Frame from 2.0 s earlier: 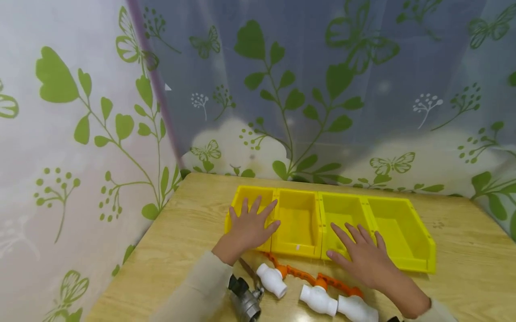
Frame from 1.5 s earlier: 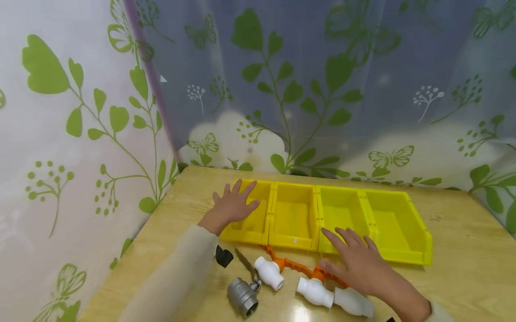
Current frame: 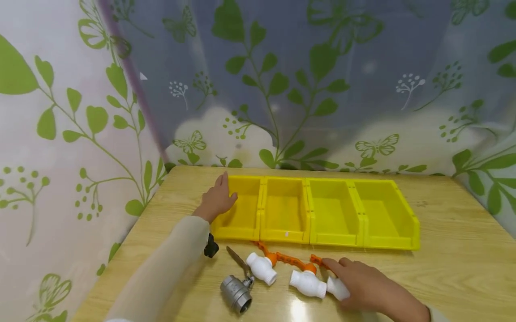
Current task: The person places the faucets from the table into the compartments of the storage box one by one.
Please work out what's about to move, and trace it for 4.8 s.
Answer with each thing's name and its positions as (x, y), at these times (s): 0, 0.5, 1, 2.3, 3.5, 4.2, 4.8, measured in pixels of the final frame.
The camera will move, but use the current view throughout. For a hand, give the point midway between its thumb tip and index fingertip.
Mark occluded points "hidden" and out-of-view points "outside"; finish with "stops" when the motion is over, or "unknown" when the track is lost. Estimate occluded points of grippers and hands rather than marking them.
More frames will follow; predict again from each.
white plastic valve faucet with orange handle: (342, 288) (341, 288) (341, 288) (348, 265) (359, 252) (367, 247) (379, 241)
right hand: (326, 276) (327, 286) (329, 288) (336, 267) (346, 253) (355, 247) (366, 239)

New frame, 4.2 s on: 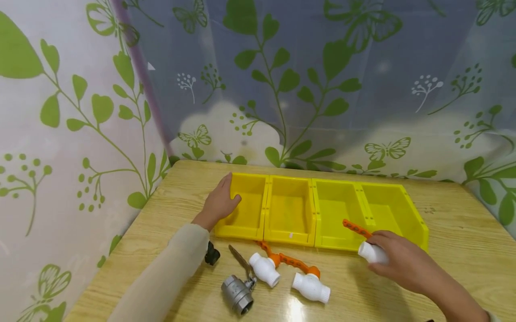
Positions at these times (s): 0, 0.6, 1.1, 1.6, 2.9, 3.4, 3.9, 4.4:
white plastic valve faucet with orange handle: (375, 252) (387, 246) (392, 241) (393, 237) (399, 229) (395, 228) (393, 224) (389, 224)
right hand: (361, 251) (373, 244) (378, 240) (378, 236) (385, 228) (381, 226) (379, 223) (376, 224)

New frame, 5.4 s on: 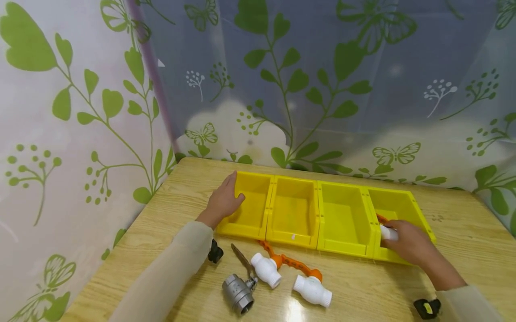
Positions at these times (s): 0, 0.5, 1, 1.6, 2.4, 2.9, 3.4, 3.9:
right hand: (373, 230) (371, 229) (371, 230) (372, 228) (373, 226) (375, 227) (365, 230) (354, 239)

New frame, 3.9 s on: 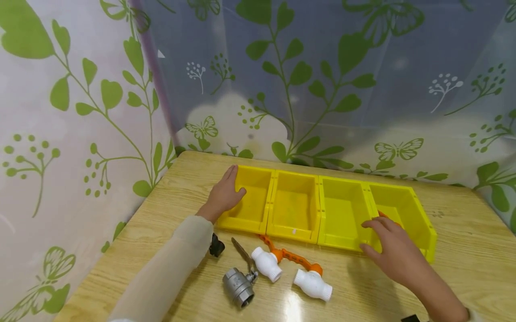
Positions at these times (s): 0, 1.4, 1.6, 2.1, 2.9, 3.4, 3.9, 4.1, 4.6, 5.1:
right hand: (354, 234) (319, 255) (318, 257) (315, 259) (305, 263) (302, 269) (301, 274) (301, 276) (301, 277) (303, 280)

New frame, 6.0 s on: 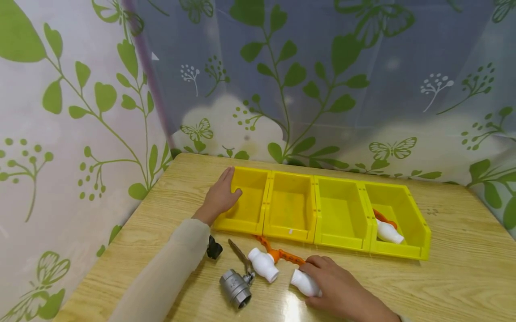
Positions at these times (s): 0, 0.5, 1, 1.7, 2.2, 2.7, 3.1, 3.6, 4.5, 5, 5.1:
white plastic valve faucet with orange handle: (307, 282) (308, 281) (309, 281) (312, 284) (319, 280) (323, 275) (325, 273) stops
right hand: (301, 280) (302, 279) (303, 279) (307, 283) (313, 280) (316, 274) (317, 272) stops

